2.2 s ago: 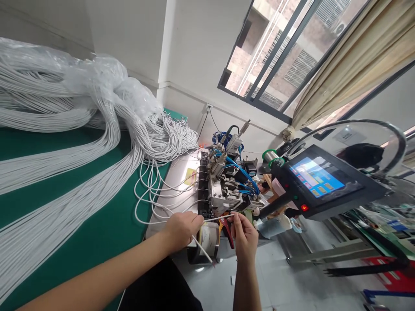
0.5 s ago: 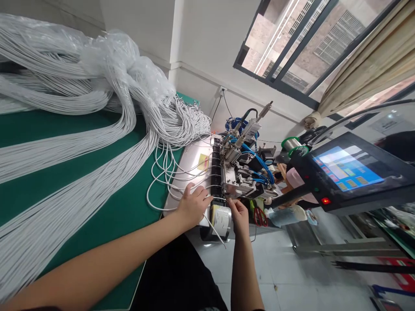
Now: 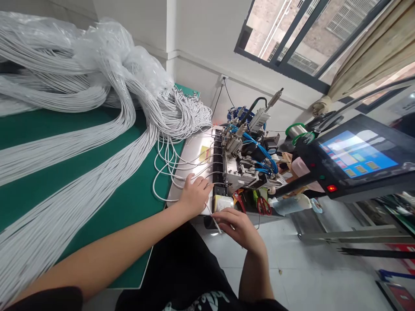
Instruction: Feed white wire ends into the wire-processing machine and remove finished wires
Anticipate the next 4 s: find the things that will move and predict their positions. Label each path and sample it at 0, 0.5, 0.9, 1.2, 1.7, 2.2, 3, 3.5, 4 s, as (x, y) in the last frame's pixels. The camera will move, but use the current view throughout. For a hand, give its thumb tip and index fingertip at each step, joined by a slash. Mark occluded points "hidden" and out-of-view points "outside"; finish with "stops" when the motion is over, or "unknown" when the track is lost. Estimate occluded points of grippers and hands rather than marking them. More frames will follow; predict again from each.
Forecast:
white wire: (213, 218) (215, 210) (226, 194) (226, 194) (224, 189) (221, 187) (218, 185) (211, 180) (211, 180)
left hand: (205, 193)/(213, 185) (211, 193)/(217, 189) (212, 191)/(219, 192) (210, 191)/(216, 194) (205, 193)/(218, 189) (206, 191)/(215, 188) (202, 191)/(213, 185) (203, 189)/(211, 180) (170, 153)/(172, 140)
right hand: (221, 221)/(213, 215) (217, 217)/(210, 213) (242, 195)/(240, 193) (242, 194)/(236, 191) (234, 191)/(232, 195) (231, 188)/(232, 195) (239, 191)/(238, 200) (209, 206)/(207, 212) (208, 207)/(206, 213)

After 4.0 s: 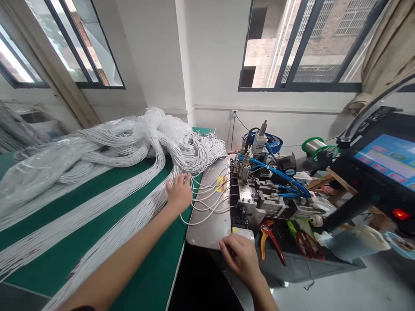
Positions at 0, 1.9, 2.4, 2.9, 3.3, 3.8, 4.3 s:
bundle of white wires: (133, 223) (154, 209) (138, 230) (109, 267) (177, 243) (221, 227) (216, 222)
left hand: (187, 188)/(189, 177) (172, 200)/(157, 208) unknown
right hand: (223, 242)/(223, 249) (224, 251)/(224, 255) (221, 253)/(221, 258) (177, 269)/(170, 271) (168, 255)/(167, 244) (222, 243)/(210, 232) (237, 257)/(225, 230)

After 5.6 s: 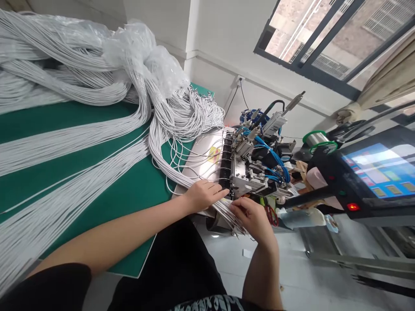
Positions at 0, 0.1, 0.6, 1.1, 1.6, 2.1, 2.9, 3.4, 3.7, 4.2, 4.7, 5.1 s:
left hand: (218, 194)/(227, 191) (219, 194)/(228, 190) (218, 190)/(221, 190) (211, 193)/(222, 191) (209, 195)/(221, 191) (210, 195)/(221, 190) (211, 193)/(220, 190) (209, 195)/(220, 190) (208, 196)/(219, 190) (209, 195)/(224, 190) (218, 195)/(227, 196) (219, 194)/(221, 196)
right hand: (233, 206)/(231, 210) (237, 199)/(234, 203) (251, 194)/(249, 197) (245, 190)/(241, 196) (237, 193)/(239, 202) (237, 193)/(238, 201) (236, 193)/(237, 201) (237, 193)/(238, 201) (240, 195)/(238, 203) (243, 203)/(242, 207) (240, 196)/(240, 200) (240, 196)/(240, 203)

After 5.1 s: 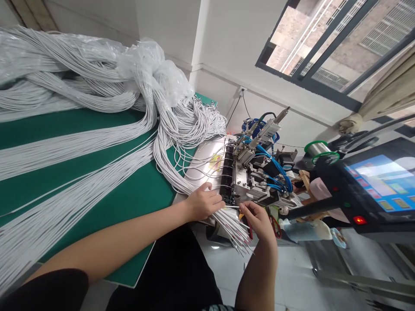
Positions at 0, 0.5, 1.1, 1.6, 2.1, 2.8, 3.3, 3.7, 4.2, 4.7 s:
white wire: (231, 206) (232, 206) (231, 205) (231, 207) (231, 206) (231, 200) (229, 199) (229, 200) (225, 186) hidden
left hand: (220, 202)/(222, 204) (220, 205)/(225, 205) (219, 203)/(226, 204) (217, 202)/(225, 201) (217, 202)/(224, 201) (213, 201)/(225, 198) (212, 202)/(222, 198) (210, 203)/(221, 198) (209, 204)/(221, 195) (216, 200)/(229, 199)
right hand: (241, 205)/(241, 212) (242, 202)/(240, 208) (240, 203)/(237, 204) (242, 205)/(238, 209) (244, 205)/(237, 206) (239, 203)/(238, 207) (238, 201)/(238, 209) (237, 200)/(239, 209) (246, 207)/(240, 217) (248, 214)/(247, 215)

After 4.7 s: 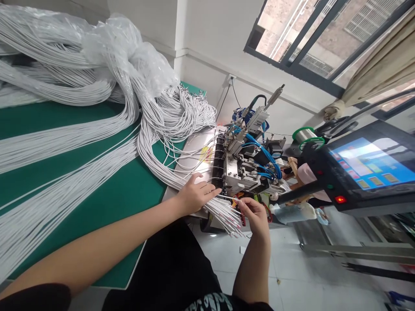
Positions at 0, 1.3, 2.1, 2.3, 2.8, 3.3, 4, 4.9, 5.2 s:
white wire: (228, 198) (226, 197) (221, 190) (220, 189) (220, 191) (217, 178) hidden hidden hidden
white wire: hidden hidden hidden hidden hidden (230, 199) (225, 196) (221, 191) (219, 191)
left hand: (208, 193)/(221, 191) (207, 196)/(220, 194) (206, 193)/(214, 189) (206, 193)/(214, 189) (204, 194)/(212, 190) (211, 197)/(222, 196) (213, 195)/(219, 193) (203, 197)/(214, 191) (203, 196)/(211, 191)
right hand: (240, 203)/(239, 205) (237, 196)/(234, 198) (230, 191)/(230, 198) (230, 191)/(231, 199) (230, 192)/(231, 201) (241, 200)/(240, 201) (236, 195)/(234, 195) (229, 191)/(231, 199) (229, 192)/(231, 200)

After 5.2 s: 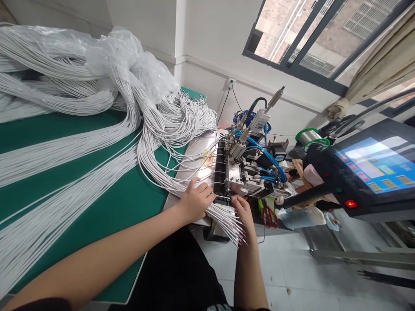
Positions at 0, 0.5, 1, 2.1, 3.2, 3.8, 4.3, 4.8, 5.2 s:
white wire: hidden hidden (229, 203) (225, 197) (221, 197) (221, 197) hidden hidden hidden
white wire: hidden hidden hidden hidden hidden (236, 205) (229, 203) (227, 202) (226, 201)
left hand: (205, 202)/(214, 197) (205, 203)/(214, 196) (214, 201)/(223, 199) (210, 200)/(219, 196) (204, 203)/(214, 196) (216, 206)/(228, 204) (217, 201)/(213, 203) (215, 198)/(212, 201) (210, 201)/(211, 203)
right hand: (232, 197)/(234, 206) (237, 214)/(238, 219) (240, 204)/(240, 207) (233, 198)/(234, 204) (240, 218)/(243, 227) (246, 204)/(243, 205) (242, 200)/(238, 199) stops

